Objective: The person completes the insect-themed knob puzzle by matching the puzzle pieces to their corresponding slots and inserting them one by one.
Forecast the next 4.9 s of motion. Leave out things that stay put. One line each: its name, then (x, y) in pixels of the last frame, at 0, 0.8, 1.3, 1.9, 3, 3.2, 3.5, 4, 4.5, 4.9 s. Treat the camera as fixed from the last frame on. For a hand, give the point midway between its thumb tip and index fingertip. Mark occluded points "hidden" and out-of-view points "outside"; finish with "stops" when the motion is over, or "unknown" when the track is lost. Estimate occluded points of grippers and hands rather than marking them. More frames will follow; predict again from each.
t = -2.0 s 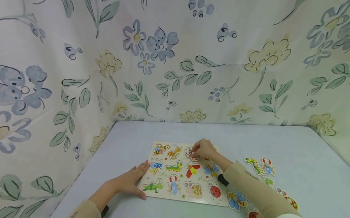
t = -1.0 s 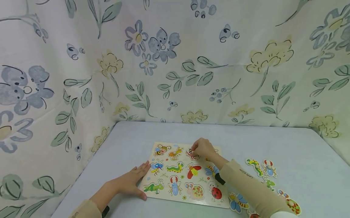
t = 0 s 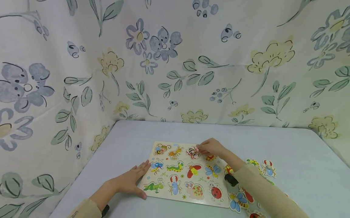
red and yellow butterfly puzzle piece: (229, 170) (229, 170) (229, 170) (229, 170) (232, 174) (232, 174) (233, 172) (229, 167) (223, 163) (219, 157)
right hand: (198, 149) (211, 153) (221, 160) (229, 170) (230, 174) (230, 174) (231, 173) (229, 169) (224, 165) (221, 159)

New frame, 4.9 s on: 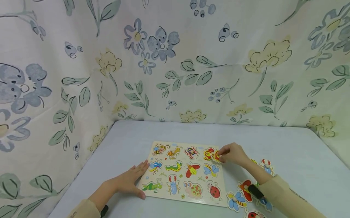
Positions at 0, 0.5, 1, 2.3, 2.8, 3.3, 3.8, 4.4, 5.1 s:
red and yellow butterfly puzzle piece: (217, 156) (212, 154) stops
right hand: (219, 159) (214, 156) (212, 155) (209, 155) (209, 155) (209, 155) (209, 154) (221, 154) (237, 166)

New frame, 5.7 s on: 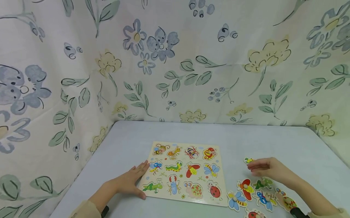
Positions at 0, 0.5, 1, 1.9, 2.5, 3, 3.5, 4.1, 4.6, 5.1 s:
blue fly puzzle piece: (264, 200) (264, 200) (264, 200) (263, 200) (263, 200) (263, 195) (253, 189) (237, 183) (232, 180) (225, 178)
right hand: (251, 171) (263, 186) (266, 198) (266, 202) (268, 203) (267, 200) (256, 193) (239, 186) (233, 183) (226, 182)

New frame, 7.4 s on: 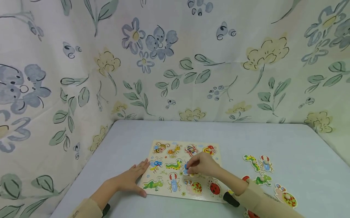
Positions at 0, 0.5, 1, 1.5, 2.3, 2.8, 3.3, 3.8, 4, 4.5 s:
blue fly puzzle piece: (187, 168) (180, 167) (175, 169) (169, 167) (159, 166) (156, 164) (153, 164) stops
right hand: (186, 172) (180, 172) (176, 172) (169, 170) (159, 166) (156, 166) (153, 166) stops

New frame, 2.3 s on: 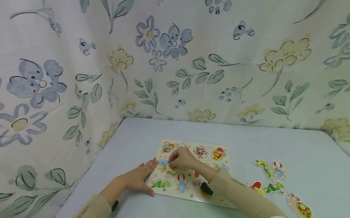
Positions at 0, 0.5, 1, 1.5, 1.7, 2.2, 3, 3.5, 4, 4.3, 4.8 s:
right hand: (168, 166) (164, 166) (161, 165) (160, 166) (159, 166) (160, 166) (180, 157) (194, 159) (213, 161) (231, 164) (261, 163)

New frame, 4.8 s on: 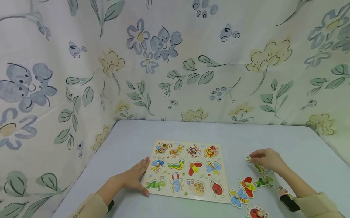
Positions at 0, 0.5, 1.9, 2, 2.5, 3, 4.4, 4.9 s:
green caterpillar puzzle piece: (255, 165) (255, 163) (249, 163) (249, 163) (248, 162) (247, 160) (208, 153) (196, 154)
right hand: (251, 159) (254, 164) (250, 164) (249, 164) (247, 162) (246, 161) (206, 157) (195, 158)

